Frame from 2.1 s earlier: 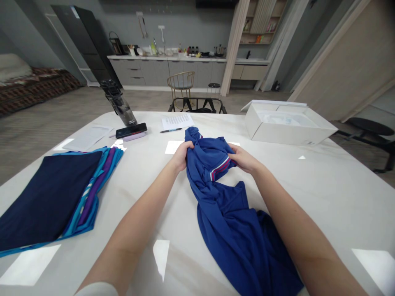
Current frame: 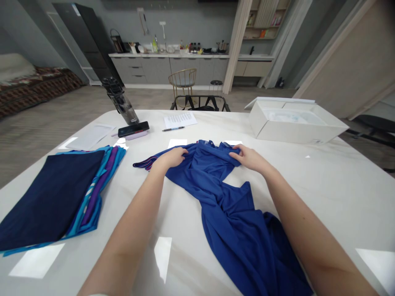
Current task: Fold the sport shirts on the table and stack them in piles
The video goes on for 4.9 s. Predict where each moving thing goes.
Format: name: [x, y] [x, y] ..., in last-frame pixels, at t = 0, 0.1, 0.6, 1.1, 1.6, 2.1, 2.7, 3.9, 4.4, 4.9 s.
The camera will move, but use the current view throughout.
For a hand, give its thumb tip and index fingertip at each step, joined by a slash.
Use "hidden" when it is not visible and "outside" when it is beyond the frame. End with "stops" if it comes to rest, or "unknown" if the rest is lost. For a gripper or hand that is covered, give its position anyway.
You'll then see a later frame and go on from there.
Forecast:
royal blue polo shirt with striped trim: [233, 212] [234, 212] [234, 212] [235, 213] [238, 202] [240, 198] hidden [240, 196] [238, 194] [236, 196]
left hand: [185, 158]/[190, 154] [189, 161]/[195, 156] [222, 162]/[218, 170] [234, 171]/[237, 163] [198, 159]/[193, 153] [188, 150]/[180, 144] unknown
right hand: [230, 154]/[232, 150] [222, 159]/[223, 149] [214, 154]/[216, 161] [221, 158]/[222, 159] [273, 152]/[273, 150] [264, 155]/[279, 148] [292, 152]/[295, 145] [224, 142]/[231, 146] [239, 133]/[239, 125] [224, 137]/[223, 134]

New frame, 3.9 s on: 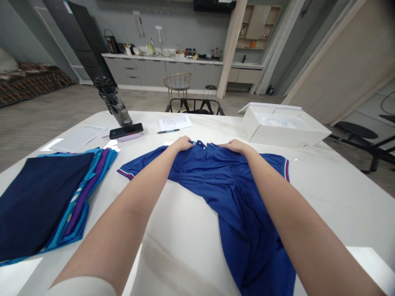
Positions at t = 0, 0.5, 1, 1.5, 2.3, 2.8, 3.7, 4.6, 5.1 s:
royal blue polo shirt with striped trim: [235, 199] [233, 198] [231, 200] [227, 196] [223, 194] [223, 192] [224, 190] [224, 187] [218, 206]
left hand: [193, 146]/[191, 146] [186, 133]/[194, 131] [193, 142]/[192, 137] [194, 139]/[201, 134] [201, 143]/[205, 139] [204, 143]/[204, 138] [202, 142]/[199, 136] [209, 196]/[217, 193] [211, 247]/[220, 239]
right hand: [219, 146]/[226, 150] [234, 137]/[234, 129] [219, 140]/[218, 137] [217, 141]/[214, 139] [215, 140]/[214, 139] [209, 138]/[210, 132] [210, 142]/[210, 135] [230, 200]/[233, 194] [221, 268]/[217, 243]

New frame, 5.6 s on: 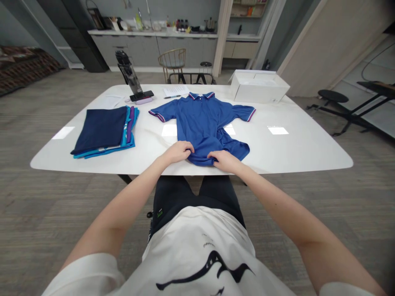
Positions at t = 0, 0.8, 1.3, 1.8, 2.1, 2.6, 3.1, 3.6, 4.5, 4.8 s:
royal blue polo shirt with striped trim: [204, 126] [204, 133] [206, 136] [206, 136] [206, 136] [207, 135] [204, 137] [205, 140] [206, 145] [206, 145]
left hand: [188, 152]/[194, 155] [192, 162]/[185, 163] [175, 175]/[168, 176] [191, 154]/[188, 144] [186, 158]/[178, 146] [187, 156]/[187, 143] [195, 137]/[194, 129] [190, 122]/[185, 115] [173, 107]/[164, 107] [179, 107]/[172, 104]
right hand: [214, 162]/[206, 161] [231, 159]/[235, 163] [250, 173]/[257, 180] [229, 155]/[230, 145] [235, 161]/[240, 150] [230, 151]/[229, 142] [218, 139]/[217, 132] [221, 124]/[222, 119] [239, 107]/[246, 106] [240, 106]/[240, 106]

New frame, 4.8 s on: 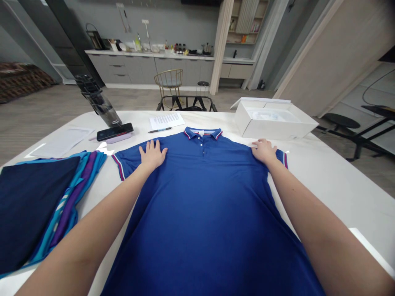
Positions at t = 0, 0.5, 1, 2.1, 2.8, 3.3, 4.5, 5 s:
royal blue polo shirt with striped trim: [205, 207] [205, 206] [206, 209] [208, 204] [210, 201] [210, 202] [206, 212] [200, 202]
left hand: [166, 147]/[158, 141] [167, 146]/[159, 140] [184, 148]/[182, 139] [204, 147]/[201, 139] [245, 142]/[245, 141] [248, 142]/[246, 139] [189, 146]/[184, 139] [183, 140]/[179, 135]
right hand: [252, 146]/[251, 144] [259, 147]/[263, 142] [225, 145]/[226, 138] [254, 144]/[250, 143] [278, 152]/[277, 151] [282, 146]/[279, 147] [222, 147]/[224, 143] [205, 139]/[208, 135]

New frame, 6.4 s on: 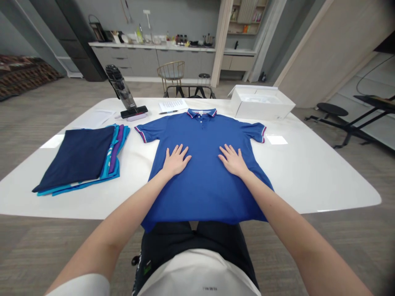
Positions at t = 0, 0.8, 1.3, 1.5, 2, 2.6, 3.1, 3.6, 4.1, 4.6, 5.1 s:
left hand: [190, 156]/[188, 147] [191, 184]/[191, 170] [187, 195]/[187, 179] [194, 184]/[195, 170] [209, 144]/[208, 137] [231, 120]/[233, 117] [232, 121]/[233, 121] [219, 106]/[224, 111] [202, 125]/[200, 125] [199, 122]/[200, 123] [190, 119]/[189, 118]
right hand: [221, 155]/[221, 147] [232, 184]/[231, 170] [244, 194]/[243, 179] [236, 182]/[235, 170] [228, 138]/[229, 133] [259, 125]/[260, 123] [263, 124]/[266, 127] [212, 98]/[215, 101] [226, 122]/[222, 120] [226, 123]/[223, 122] [219, 113]/[219, 118]

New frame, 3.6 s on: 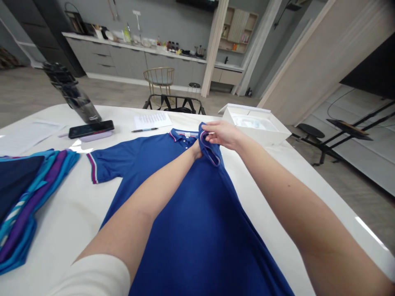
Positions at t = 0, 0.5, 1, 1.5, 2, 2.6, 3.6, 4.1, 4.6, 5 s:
royal blue polo shirt with striped trim: [188, 210] [182, 208] [180, 207] [178, 205] [176, 203] [175, 203] [176, 202] [178, 209] [181, 223] [177, 223]
left hand: [209, 132]/[215, 138] [186, 154]/[184, 153] [183, 150]/[184, 150] [171, 143]/[170, 141] [170, 144]/[170, 143] [167, 139]/[168, 137] [162, 146]/[165, 144] [179, 160]/[178, 152] [178, 163]/[178, 153] [187, 180]/[193, 175]
right hand: [200, 127]/[203, 130] [217, 148]/[212, 144] [216, 149]/[213, 147] [208, 136]/[208, 141] [211, 141]/[210, 140] [217, 140]/[213, 140] [211, 137]/[209, 138] [197, 146]/[201, 137] [191, 160]/[193, 151] [193, 194]/[194, 179]

